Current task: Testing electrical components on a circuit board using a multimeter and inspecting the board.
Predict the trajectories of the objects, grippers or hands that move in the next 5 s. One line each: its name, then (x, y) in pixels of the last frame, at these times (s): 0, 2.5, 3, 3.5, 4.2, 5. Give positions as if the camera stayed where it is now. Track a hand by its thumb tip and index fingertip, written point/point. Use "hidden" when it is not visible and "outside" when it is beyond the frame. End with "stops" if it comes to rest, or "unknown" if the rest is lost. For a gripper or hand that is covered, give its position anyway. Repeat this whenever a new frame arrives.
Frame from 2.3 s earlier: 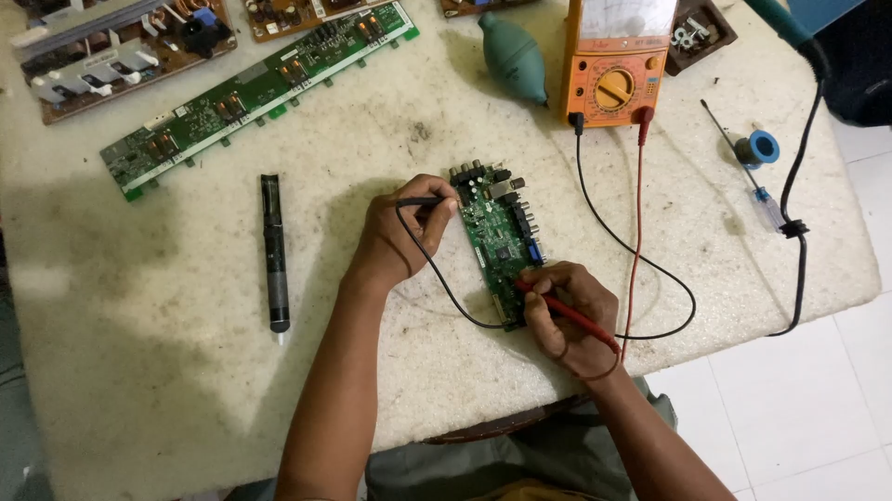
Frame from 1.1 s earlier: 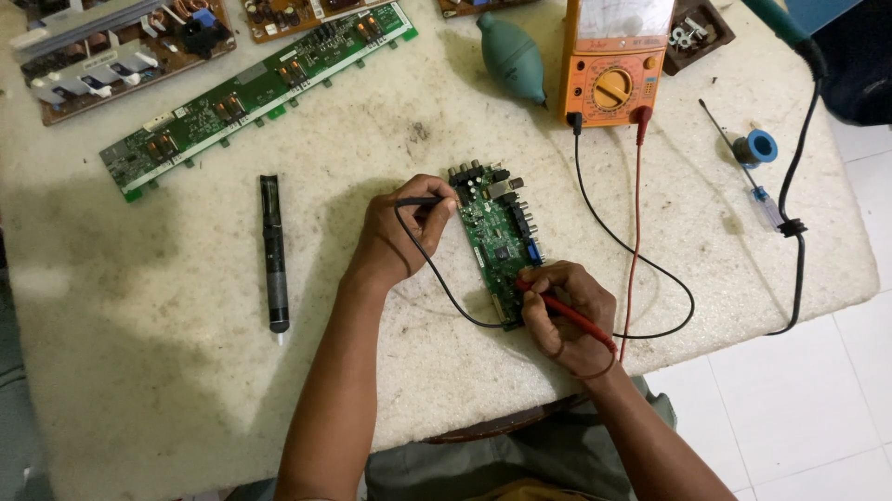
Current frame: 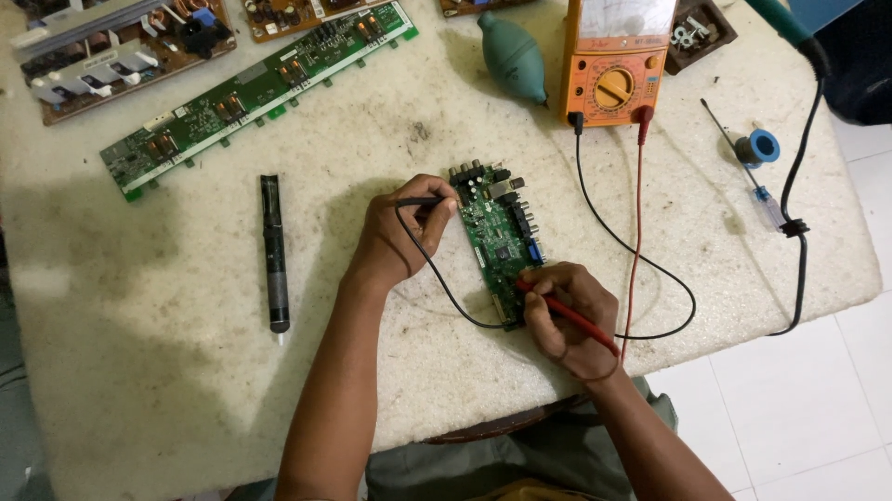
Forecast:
black multimeter probe: (425, 202) (423, 198) (427, 198) (426, 199) (432, 198) (432, 183)
red multimeter probe: (569, 313) hidden (820, 420) (748, 361) (597, 236) (565, 235)
left hand: (452, 200)/(454, 198) (450, 198)/(451, 204) (453, 199)/(454, 201) (454, 198)/(454, 196) (457, 196)/(457, 192) (454, 189)/(449, 180)
right hand: (525, 292)/(532, 291) (851, 214)/(820, 200) (838, 391)/(861, 396) (833, 397)/(845, 384) (562, 242)/(580, 226) (535, 245)/(548, 229)

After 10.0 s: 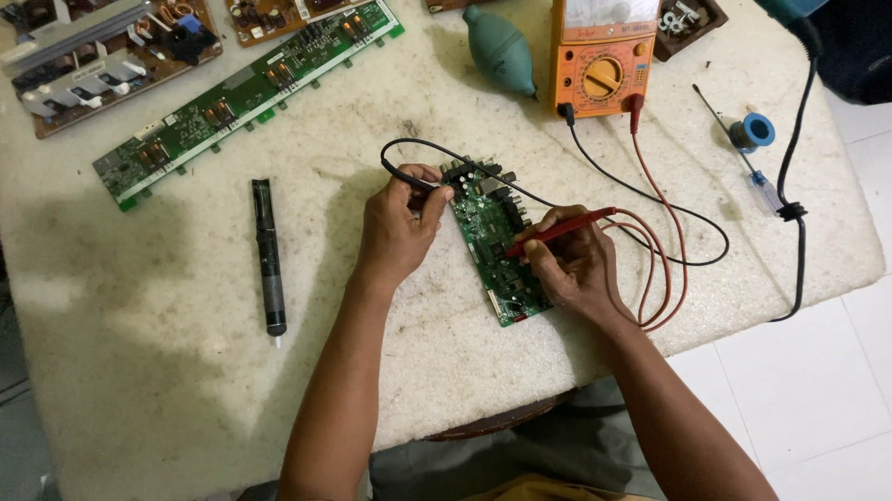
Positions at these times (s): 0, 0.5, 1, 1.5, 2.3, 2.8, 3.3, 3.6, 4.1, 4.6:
red multimeter probe: (555, 231) (554, 231) (556, 231) (555, 231) (589, 300) (581, 310) (581, 312) (579, 314) (575, 311) (589, 287)
right hand: (527, 240)/(537, 226) (528, 240)/(539, 226) (528, 240)/(539, 225) (528, 239)/(540, 226) (550, 291)/(576, 284) (543, 295)/(556, 294) (545, 297)/(551, 297) (546, 298)/(551, 299) (538, 296)/(551, 297) (555, 286)/(585, 276)

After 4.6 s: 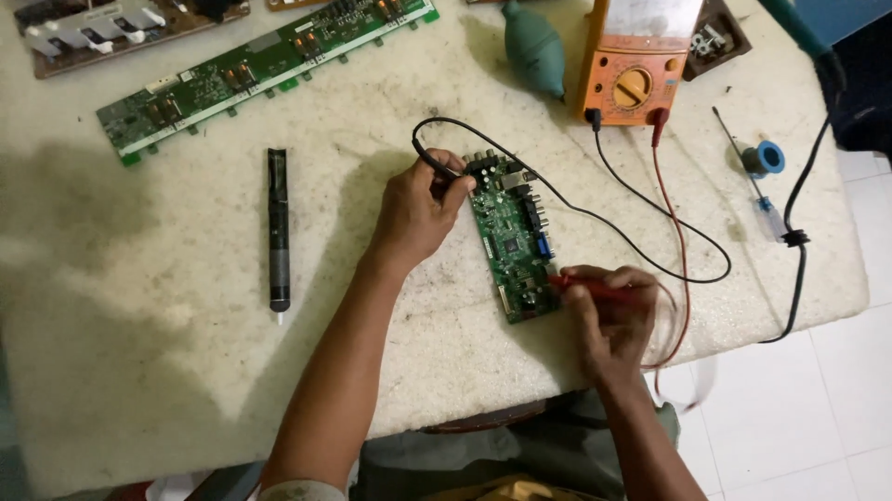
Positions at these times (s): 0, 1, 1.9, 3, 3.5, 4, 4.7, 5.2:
red multimeter probe: (602, 289) (598, 271) stops
right hand: (569, 285)/(599, 278) (562, 280)/(581, 263) stops

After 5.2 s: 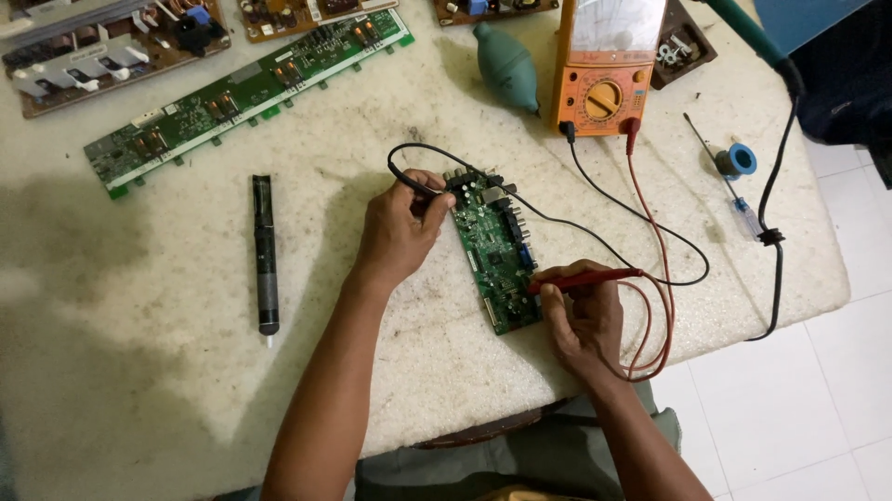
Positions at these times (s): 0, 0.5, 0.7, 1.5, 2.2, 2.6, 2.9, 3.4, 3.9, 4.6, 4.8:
red multimeter probe: (581, 280) (582, 282) (583, 283) (588, 282) (564, 372) (553, 365) (547, 361) (544, 358) (546, 357) stops
right hand: (543, 290)/(561, 270) (544, 289)/(563, 273) (548, 292)/(562, 275) (564, 294)/(567, 278) (539, 343)/(549, 351) (529, 339)/(521, 330) (523, 337)/(516, 327) (522, 335)/(513, 325) (528, 338)/(515, 327) stops

